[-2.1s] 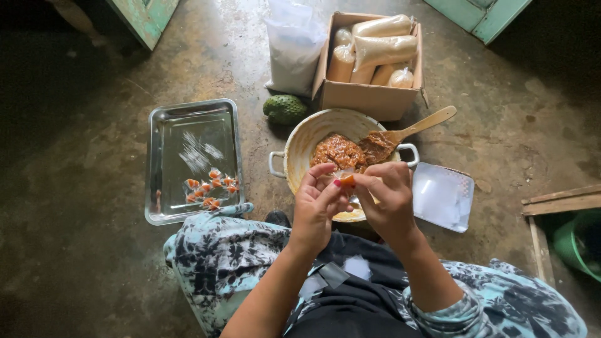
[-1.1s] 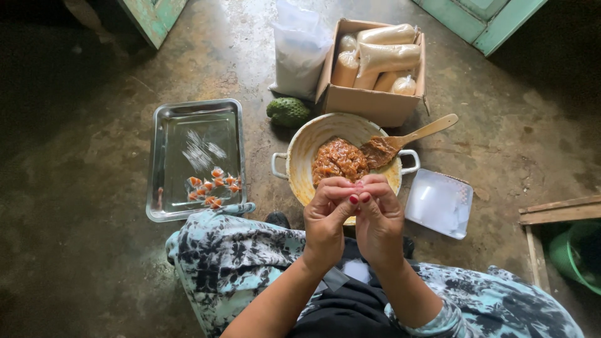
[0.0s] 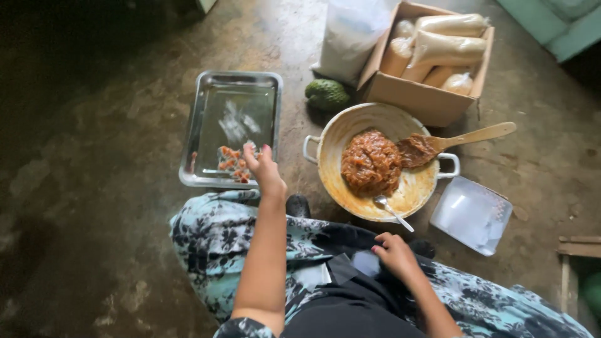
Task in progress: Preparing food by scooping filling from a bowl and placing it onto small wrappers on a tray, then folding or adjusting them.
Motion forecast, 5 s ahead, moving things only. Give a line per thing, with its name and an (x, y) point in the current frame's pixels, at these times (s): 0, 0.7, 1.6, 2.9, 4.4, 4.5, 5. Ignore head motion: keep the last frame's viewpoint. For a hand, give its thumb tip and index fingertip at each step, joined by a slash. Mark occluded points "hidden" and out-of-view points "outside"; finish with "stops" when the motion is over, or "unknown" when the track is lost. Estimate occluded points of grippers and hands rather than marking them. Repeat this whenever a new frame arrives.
small metal spoon: (393, 212) (393, 212) (393, 212) (386, 197) (369, 194) stops
clear plastic sweet wrapper: hidden hidden (369, 254) (335, 192) stops
left hand: (264, 148)/(252, 143) (367, 244)/(371, 237) (371, 246)/(365, 247) (326, 188)/(329, 184) (328, 187)/(335, 180) stops
right hand: (374, 249)/(375, 240) (369, 267)/(360, 249) (371, 254)/(371, 254) (386, 202)/(386, 201) (376, 202)/(366, 196) (378, 204)/(369, 199) (379, 198)/(369, 194)

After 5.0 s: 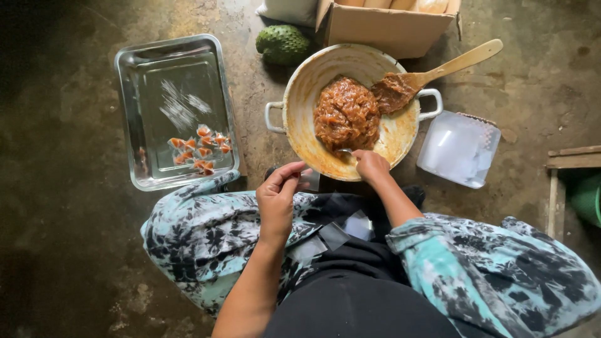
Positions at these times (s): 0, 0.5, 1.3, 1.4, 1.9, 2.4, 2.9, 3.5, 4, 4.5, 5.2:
small metal spoon: (351, 153) (352, 151) (356, 156) (353, 157) (350, 163) (367, 145) (378, 160) (381, 173) (389, 174) (398, 171) (381, 205)
clear plastic sweet wrapper: (308, 178) (308, 179) (309, 179) (310, 179) (307, 177) (313, 163) (348, 157) (354, 158) (357, 159) (351, 158) (351, 156)
left hand: (297, 174)/(302, 165) (296, 174)/(302, 164) (297, 174)/(302, 165) (298, 175)/(303, 166) (296, 173)/(302, 164) (309, 166)/(307, 148) (342, 164)/(335, 139) (346, 173)/(337, 142) (348, 174)/(339, 143) (346, 173)/(333, 141) (340, 166)/(333, 146)
right hand: (360, 157)/(350, 155) (362, 158)/(352, 155) (368, 161)/(359, 158) (362, 164)/(353, 160) (360, 170)/(353, 166) (382, 157)/(374, 148) (394, 186)/(389, 164) (387, 190)/(385, 174) (396, 190)/(395, 174) (411, 184)/(409, 170) (384, 165)/(372, 160)

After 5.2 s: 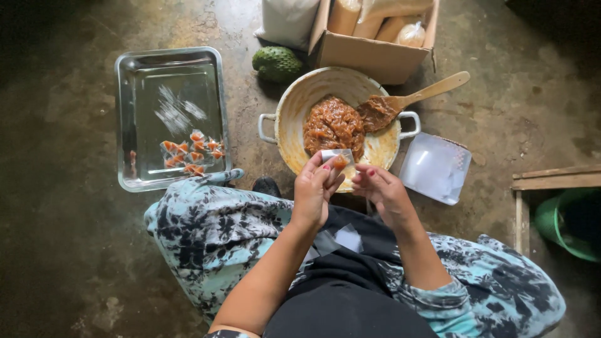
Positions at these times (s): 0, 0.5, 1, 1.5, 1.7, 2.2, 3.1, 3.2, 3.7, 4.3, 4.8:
clear plastic sweet wrapper: (338, 161) (349, 180) (356, 174) (353, 178) (347, 172) (333, 168) (352, 170) (356, 172) (386, 191) (398, 209) (393, 211)
left hand: (328, 168)/(322, 152) (337, 172)/(339, 169) (340, 179)/(347, 157) (357, 187)/(360, 167) (350, 180)/(351, 163) (336, 175)/(337, 160) (360, 177)/(357, 158) (363, 178)/(359, 159) (384, 201)/(380, 178) (384, 218)/(389, 194) (393, 221)/(395, 198)
right hand: (368, 170)/(357, 166) (363, 184)/(357, 173) (372, 176)/(358, 163) (371, 182)/(370, 162) (389, 164)/(389, 158) (361, 208)/(361, 204) (364, 181)/(373, 168) (371, 178)/(376, 174) (406, 195)/(414, 184) (431, 215)/(368, 165) (409, 210)/(368, 155)

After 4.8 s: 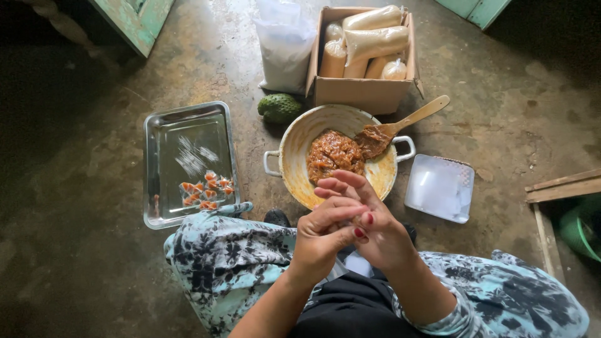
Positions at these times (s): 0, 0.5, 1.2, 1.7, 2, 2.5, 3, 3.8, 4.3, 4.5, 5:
clear plastic sweet wrapper: (360, 223) (353, 216) (356, 206) (356, 199) (356, 203) (358, 208) (361, 210) (359, 212) (357, 205) (355, 195) (344, 192)
left hand: (363, 232)/(361, 211) (345, 210)/(351, 186) (345, 199)/(351, 197) (346, 199)/(348, 190) (346, 208)/(349, 198) (352, 215)/(351, 209) (353, 212)/(354, 200) (353, 221)/(352, 216) (355, 214)/(351, 209) (342, 193)/(351, 186) (338, 192)/(338, 182)
right hand: (365, 218)/(335, 176) (367, 211)/(363, 211) (368, 203)/(365, 191) (366, 205)/(364, 190) (364, 212)/(359, 199) (364, 220)/(361, 212) (376, 216)/(363, 204) (373, 208)/(360, 205) (377, 204)/(360, 199) (378, 196)/(363, 187) (349, 191)/(350, 189)

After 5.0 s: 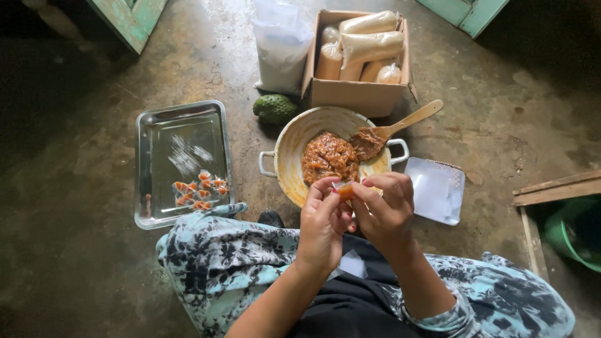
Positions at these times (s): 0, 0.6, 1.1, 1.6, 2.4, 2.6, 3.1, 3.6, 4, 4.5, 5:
clear plastic sweet wrapper: (344, 191) (349, 196) (355, 195) (362, 205) (346, 193) (297, 169) (209, 192) stops
left hand: (338, 190)/(338, 180) (340, 191)/(339, 181) (345, 194)/(349, 190) (358, 214)/(358, 208) (336, 197)/(338, 196) (278, 171)/(283, 168) (222, 172)/(207, 173) (345, 228)/(350, 222) (339, 262)/(343, 241) (346, 253)/(345, 254) (345, 246)/(345, 252)
right hand: (350, 189)/(351, 187) (364, 193)/(370, 186) (364, 191)/(358, 189) (371, 213)/(366, 209) (351, 201)/(350, 196) (356, 192)/(356, 179) (348, 260)/(349, 245) (348, 263)/(350, 260) (357, 261)/(351, 256) (349, 251)/(355, 254) (349, 255)/(348, 250)

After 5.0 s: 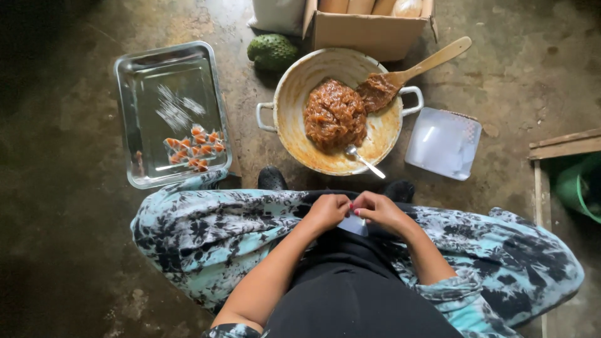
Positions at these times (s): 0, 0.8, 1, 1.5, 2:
small metal spoon: (364, 161) (362, 159) (356, 152) (338, 147) (342, 154)
clear plastic sweet wrapper: (353, 219) (273, 153) (219, 127) (230, 120) (231, 117)
left hand: (351, 204)/(350, 210) (267, 152)/(272, 142) (213, 132)/(216, 122) (223, 125)/(227, 116) (226, 122)/(229, 113)
right hand: (355, 213)/(353, 208) (367, 181)/(377, 167) (365, 166)/(366, 156) (347, 158)/(343, 156) (350, 160)/(344, 159)

